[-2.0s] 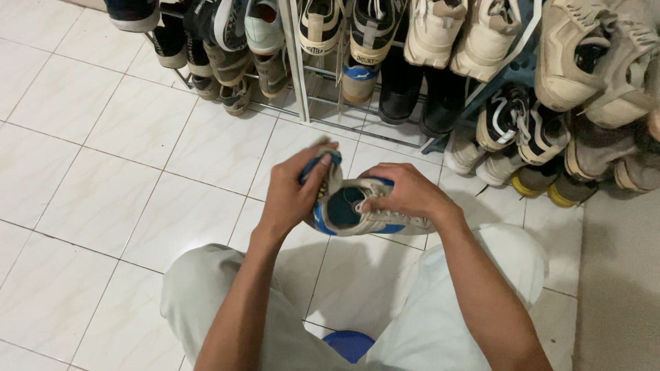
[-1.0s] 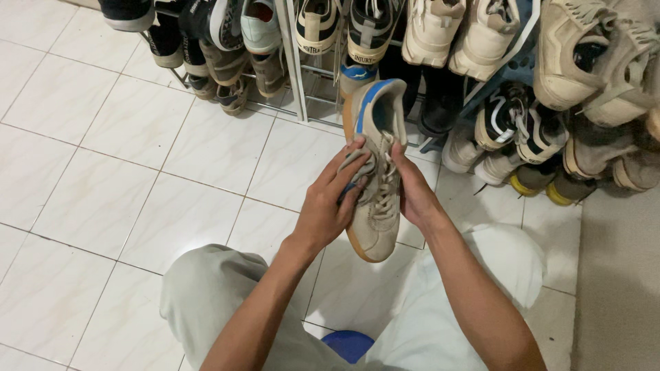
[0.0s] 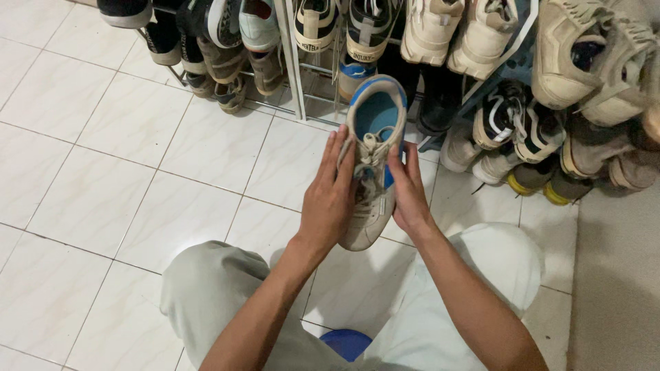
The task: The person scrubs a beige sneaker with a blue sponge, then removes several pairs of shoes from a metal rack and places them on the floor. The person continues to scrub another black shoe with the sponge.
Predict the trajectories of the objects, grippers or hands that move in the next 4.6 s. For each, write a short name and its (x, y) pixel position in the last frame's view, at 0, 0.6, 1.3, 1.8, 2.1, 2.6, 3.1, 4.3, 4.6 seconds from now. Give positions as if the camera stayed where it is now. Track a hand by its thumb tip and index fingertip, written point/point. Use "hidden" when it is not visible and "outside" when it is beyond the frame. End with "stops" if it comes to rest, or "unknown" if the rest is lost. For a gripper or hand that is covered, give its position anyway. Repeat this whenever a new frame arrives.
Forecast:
beige sneaker with blue trim: (371, 162) (380, 156) (382, 163) (384, 163) (394, 152) (373, 170) (406, 147) (420, 144) (424, 142)
blue and gray sponge: (359, 177) (369, 180) (369, 181) (374, 178) (387, 187) (357, 170) (390, 188) (361, 189) (370, 182)
left hand: (347, 179)/(353, 139) (359, 191)/(367, 151) (351, 189)/(364, 154) (363, 196)/(368, 159) (386, 216)/(401, 195) (349, 191)/(355, 144) (372, 204)/(388, 189) (366, 201)/(368, 162) (370, 201)/(376, 170)
right hand: (398, 150)/(391, 139) (384, 150)/(397, 134) (394, 149)/(398, 139) (394, 153)/(416, 120) (406, 149)/(435, 115) (391, 156)/(409, 121) (427, 147)/(451, 119) (445, 142)/(469, 113) (451, 143)/(474, 119)

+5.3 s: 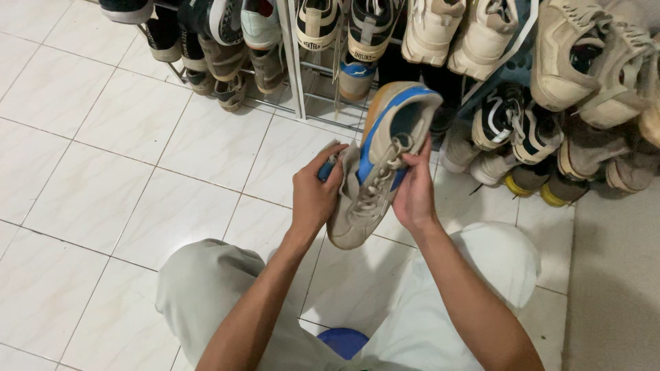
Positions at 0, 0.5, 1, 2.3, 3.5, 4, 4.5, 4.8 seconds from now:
beige sneaker with blue trim: (382, 165) (357, 184) (391, 151) (362, 160) (344, 161) (339, 164) stops
blue and gray sponge: (336, 168) (325, 155) (356, 171) (312, 154) (340, 149) (317, 137) (338, 147) (290, 125)
left hand: (342, 158)/(343, 147) (334, 149)/(332, 123) (360, 188)/(376, 159) (304, 169)/(315, 138) (367, 197)/(353, 161) (318, 153)/(324, 136) (337, 169)/(348, 147) (304, 146)/(301, 120)
right hand: (407, 156)/(417, 120) (379, 168)/(381, 131) (412, 148)/(433, 116) (377, 193)/(383, 125) (356, 193)/(368, 148) (349, 195)/(363, 153) stops

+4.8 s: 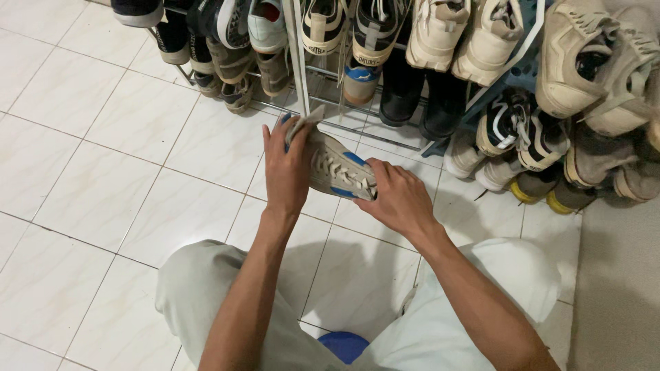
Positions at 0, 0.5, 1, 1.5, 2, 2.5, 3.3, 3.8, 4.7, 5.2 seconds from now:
beige sneaker with blue trim: (342, 169) (352, 152) (348, 138) (334, 161) (346, 146) (327, 123) (326, 86) (330, 78) stops
blue and gray sponge: (298, 128) (318, 154) (321, 160) (305, 153) (329, 189) (308, 165) (305, 112) (309, 98) (310, 88) (313, 84)
left hand: (311, 149)/(309, 123) (328, 159)/(316, 129) (334, 164)/(319, 139) (312, 149)/(300, 129) (348, 188)/(326, 170) (340, 176)/(307, 148) (333, 120)/(307, 95) (333, 106)/(309, 75) (330, 95)/(309, 69) (333, 89)/(310, 63)
right hand: (357, 202)/(370, 161) (353, 187)/(379, 157) (371, 163)/(365, 146) (360, 173)/(350, 164) (370, 156)/(368, 149) (344, 143)/(345, 131) (339, 89)/(341, 85) (332, 84)/(338, 80) (335, 85)/(342, 91) (337, 84)/(344, 87)

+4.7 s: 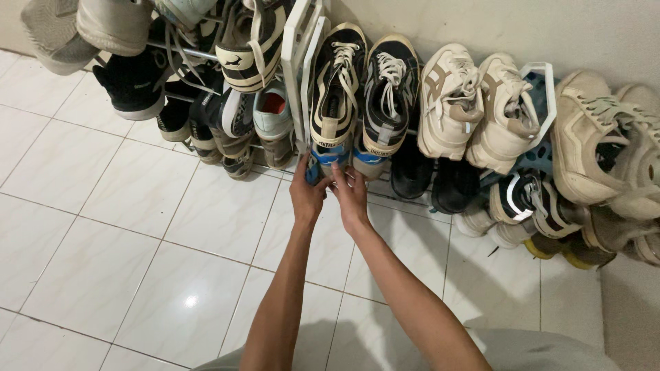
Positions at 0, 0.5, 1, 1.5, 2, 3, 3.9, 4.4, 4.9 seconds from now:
blue and gray sponge: (311, 171) (314, 167) (308, 181) (317, 222) (316, 257) (290, 249) hidden hidden hidden
light blue sneaker with red insole: (186, 9) (186, 9) (186, 9) (186, 9) (186, 9) (186, 9) (186, 9) (186, 9) outside
black sneaker with cream stripes: (251, 48) (251, 48) (251, 48) (251, 48) (251, 48) (251, 48) (251, 48) (259, 19) (255, 17)
left hand: (333, 178)/(309, 152) (336, 171)/(310, 145) (321, 174)/(315, 187) (320, 213)/(305, 206) (315, 246)/(318, 248) (283, 247)/(287, 236) (234, 150)/(224, 113) (221, 76)/(193, 46) (219, 41)/outside
right hand: (337, 168)/(343, 166) (340, 167)/(346, 162) (343, 172)/(345, 168) (336, 209)/(333, 199) (319, 257)/(322, 244) (300, 253)/(303, 246) (259, 102)/(278, 77) (232, 67)/(258, 33) (223, 68)/(255, 49)

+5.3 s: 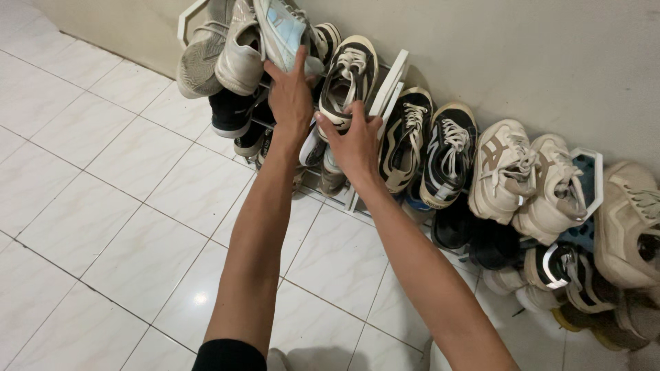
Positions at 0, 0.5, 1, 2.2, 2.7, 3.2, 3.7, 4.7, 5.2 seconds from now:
blue and gray sponge: hidden hidden hidden (307, 318) (324, 328) (335, 323) (335, 333) (320, 325) (301, 323)
light blue sneaker with red insole: (286, 36) (294, 61) (288, 94) (282, 268) (308, 280) (324, 279) (324, 282) (306, 280) (301, 288)
black sneaker with cream stripes: (349, 81) (345, 92) (337, 110) (326, 264) (344, 274) (360, 278) (363, 279) (362, 274) (359, 278)
left hand: (308, 78)/(299, 47) (317, 93)/(293, 77) (292, 127)/(280, 126) (287, 296)/(275, 278) (310, 303)/(299, 284) (323, 299)/(311, 285) (322, 313)/(312, 296) (308, 311)/(298, 292) (300, 298)/(281, 288)
right hand: (316, 118)/(345, 114) (323, 132)/(349, 130) (328, 142)/(350, 149) (336, 286)/(349, 263) (349, 294)/(364, 275) (364, 293)/(379, 281) (360, 307)/(368, 299) (354, 307)/(362, 275) (349, 298)/(360, 274)

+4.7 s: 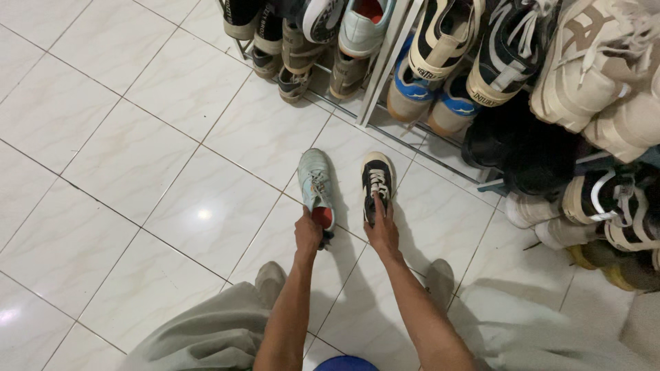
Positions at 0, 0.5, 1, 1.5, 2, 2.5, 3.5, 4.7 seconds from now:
blue and gray sponge: (326, 239) (307, 235) (276, 137) (251, 55) outside outside outside (249, 220)
off-white knit sneaker: outside outside outside outside outside outside outside (209, 162)
left hand: (314, 225)/(304, 206) (307, 210)/(287, 199) (263, 103)/(254, 98) outside/(225, 4) outside outside outside (240, 196)/(208, 193)
right hand: (364, 224)/(377, 192) (361, 213)/(375, 189) (313, 106)/(329, 83) outside outside outside outside (254, 184)/(271, 175)

